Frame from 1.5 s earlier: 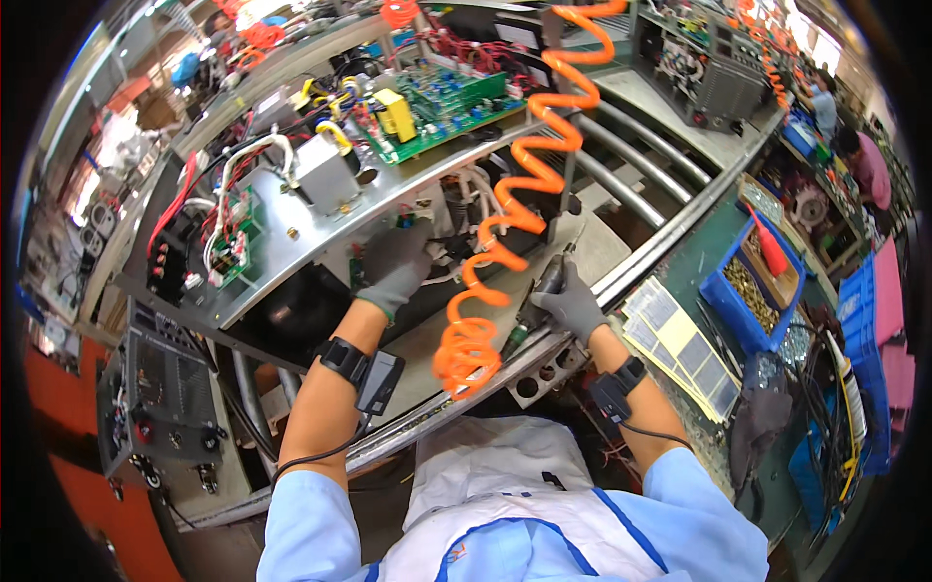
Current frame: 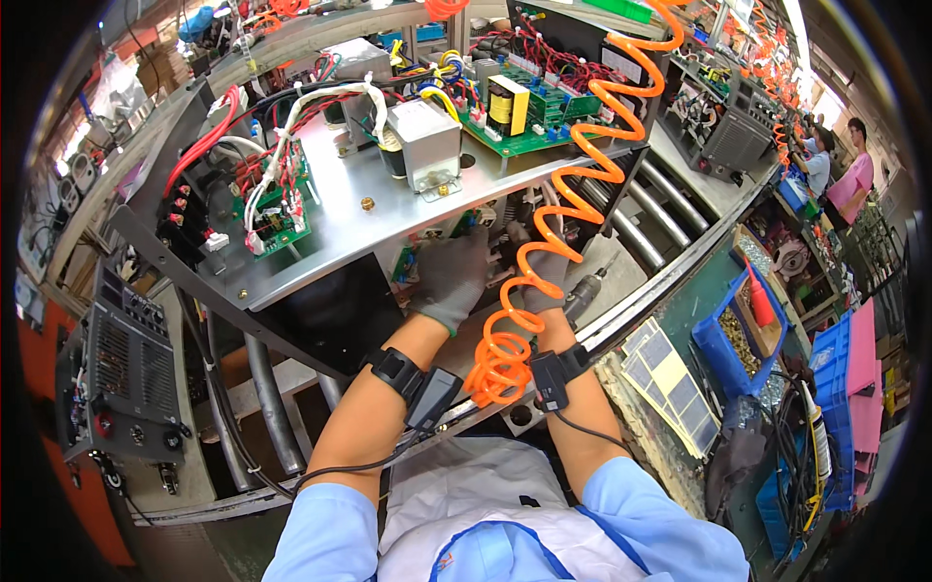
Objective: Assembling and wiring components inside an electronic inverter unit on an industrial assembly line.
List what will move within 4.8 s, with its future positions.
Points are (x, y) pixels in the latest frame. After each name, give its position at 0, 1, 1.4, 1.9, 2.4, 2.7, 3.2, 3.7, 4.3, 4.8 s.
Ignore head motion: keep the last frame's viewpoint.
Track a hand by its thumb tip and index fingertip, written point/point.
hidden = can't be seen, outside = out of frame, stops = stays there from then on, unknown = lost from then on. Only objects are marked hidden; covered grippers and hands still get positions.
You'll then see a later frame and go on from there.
grey pneumatic screwdriver: (578, 300) (578, 300) (578, 300) (578, 300) (578, 300) (578, 300) (578, 300) (528, 335) (607, 391) (553, 408)
orange coiled air hose: (580, 196) (580, 196) (580, 196) (580, 196) (580, 196) (580, 196) (580, 196) (541, 240) (795, 331) (753, 301)
left hand: (480, 252)/(477, 241) (463, 258)/(451, 250) (430, 278)/(422, 269) (418, 278)/(405, 276) (411, 283)/(404, 272) (411, 279)/(400, 270) (405, 275)/(392, 275) (412, 265)/(401, 264) (424, 258)/(413, 257) (423, 261)/(414, 260)
right hand: (511, 281)/(515, 282) (492, 271)/(490, 271) (528, 246)/(532, 237) (468, 280)/(453, 273) (477, 288)/(457, 284) (468, 323)/(456, 314) (470, 313)/(468, 298) (503, 342)/(558, 309) (625, 380)/(593, 372) (579, 449)/(533, 381)

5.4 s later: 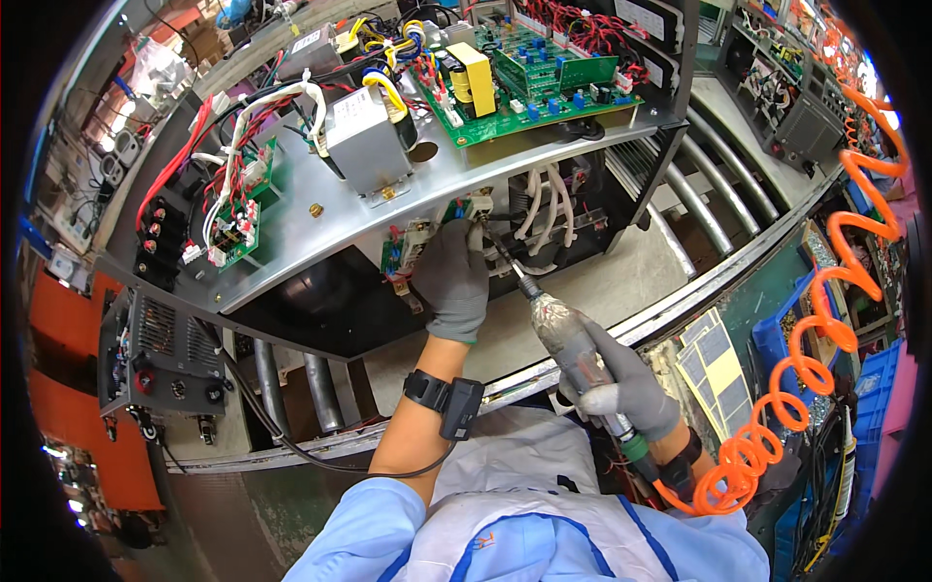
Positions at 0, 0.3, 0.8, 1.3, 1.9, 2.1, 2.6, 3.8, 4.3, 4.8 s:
grey pneumatic screwdriver: (578, 359) (567, 364) (552, 365) (516, 379) (508, 381) (504, 380) (536, 390) (659, 423) (779, 428) (785, 425)
orange coiled air hose: (837, 291) (815, 289) (811, 310) (759, 424) (723, 470) (757, 475) (835, 434) (844, 375) (867, 402) (789, 246)
left hand: (473, 227)/(465, 225) (475, 229)/(466, 224) (475, 230)/(469, 223) (479, 226)/(471, 222) (483, 225)/(475, 220) (482, 226)/(473, 222) (477, 227)/(469, 220) (452, 188)/(448, 186) (425, 298)/(410, 276) (382, 278)/(375, 244)
right hand: (587, 407)/(569, 322) (568, 409)/(567, 320) (550, 409)/(570, 314) (548, 410)/(543, 328) (544, 405)/(564, 316) (542, 401)/(558, 316) (552, 399)/(545, 322) (642, 440)/(637, 376) (790, 402)/(788, 380) (806, 398)/(814, 398)

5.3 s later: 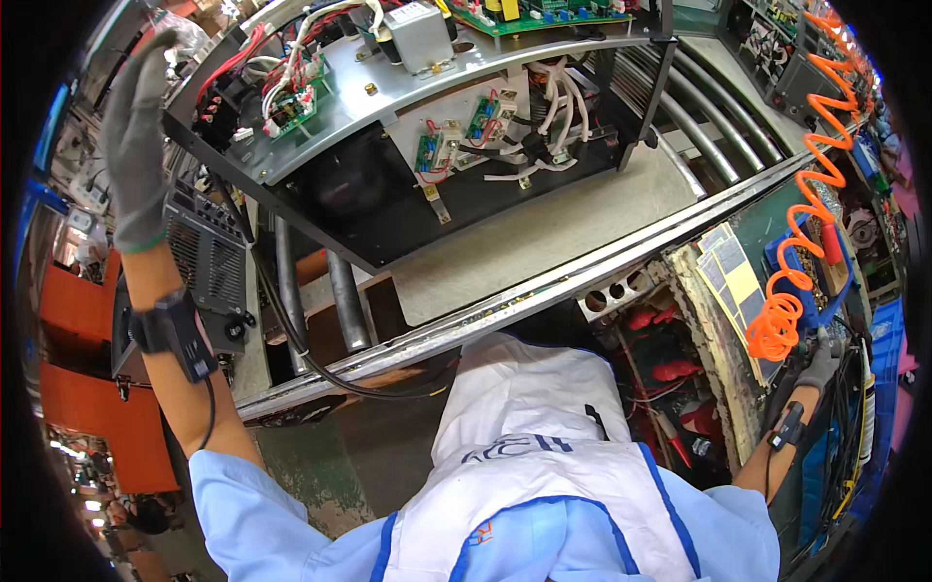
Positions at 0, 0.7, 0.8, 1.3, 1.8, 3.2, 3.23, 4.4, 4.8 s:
orange coiled air hose: (815, 196) (805, 178) stops
left hand: (153, 62)/(161, 43) (159, 83)/(175, 76) (158, 80)/(175, 75) (144, 88)/(162, 89) (151, 77)/(163, 71) (148, 85)/(166, 84) (148, 84)/(166, 82) (148, 89)/(168, 92) (146, 95)/(165, 93)
right hand: (821, 330)/(828, 333) (668, 236)/(671, 214) (608, 198)/(615, 182) (547, 129)/(573, 153) (568, 144)/(569, 148) (581, 160)/(579, 153) (582, 160)/(579, 152) (560, 164)/(553, 165) (558, 163)/(550, 170)

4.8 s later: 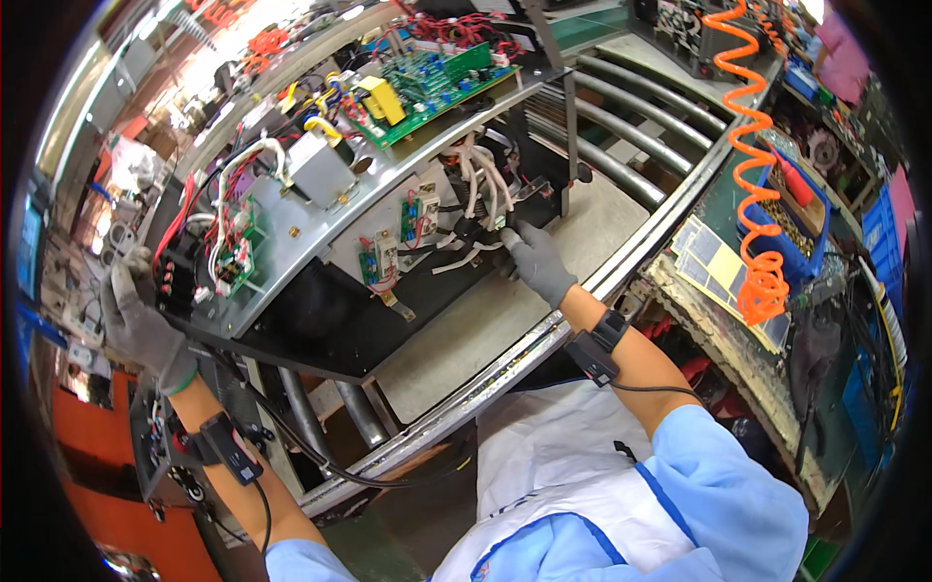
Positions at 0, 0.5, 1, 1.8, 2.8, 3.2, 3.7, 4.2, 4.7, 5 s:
left hand: (113, 271)/(129, 265) (109, 275)/(120, 264) (113, 274)/(128, 268) (116, 280)/(132, 270) (125, 266)/(139, 258) (124, 263)/(137, 258) (122, 275)/(137, 266) (125, 269)/(142, 267) (138, 263)/(147, 257) (138, 251)/(148, 245)
right hand: (503, 230)/(499, 238) (494, 235)/(493, 246) (487, 212)/(490, 225) (493, 140)/(509, 154) (474, 203)/(484, 207) (469, 191)/(485, 191) (491, 174)/(504, 181) (494, 173)/(500, 186) (481, 213)/(482, 218) (477, 204)/(488, 204)

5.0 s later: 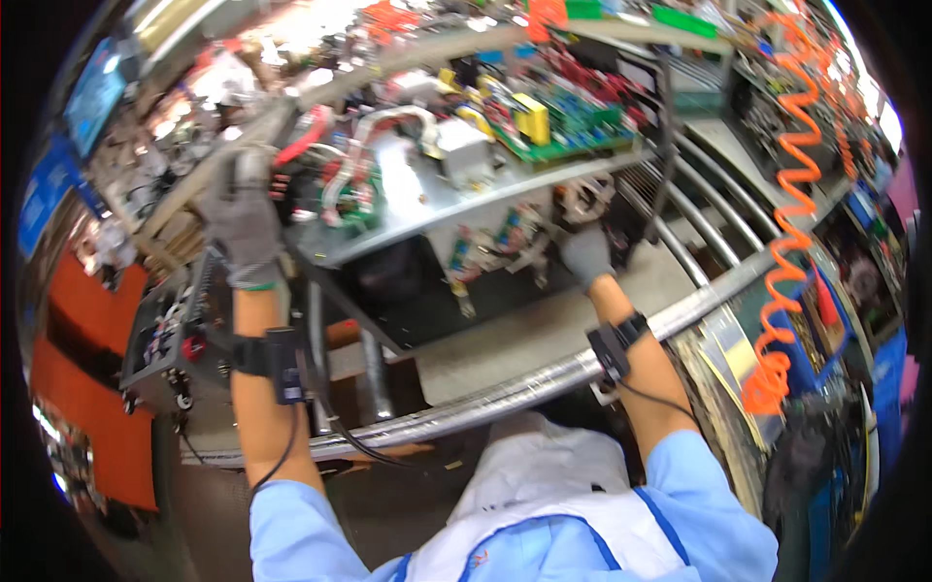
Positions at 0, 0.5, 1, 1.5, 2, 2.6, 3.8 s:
open inverter chassis with circuit boards: (466, 204) (502, 181) (438, 143) (444, 152) (438, 179) (488, 181) (535, 204)
left hand: (249, 160)/(258, 160) (229, 197)/(217, 168) (244, 182)/(246, 160) (245, 155)/(249, 148) (233, 144)/(242, 149) (288, 142)/(283, 136) (361, 180)/(364, 184)
right hand: (547, 240)/(555, 243) (667, 188)/(669, 148) (628, 151)/(644, 126) (577, 120)/(576, 102) (553, 283)/(555, 275) (631, 296)/(631, 299) (677, 230)/(678, 225)

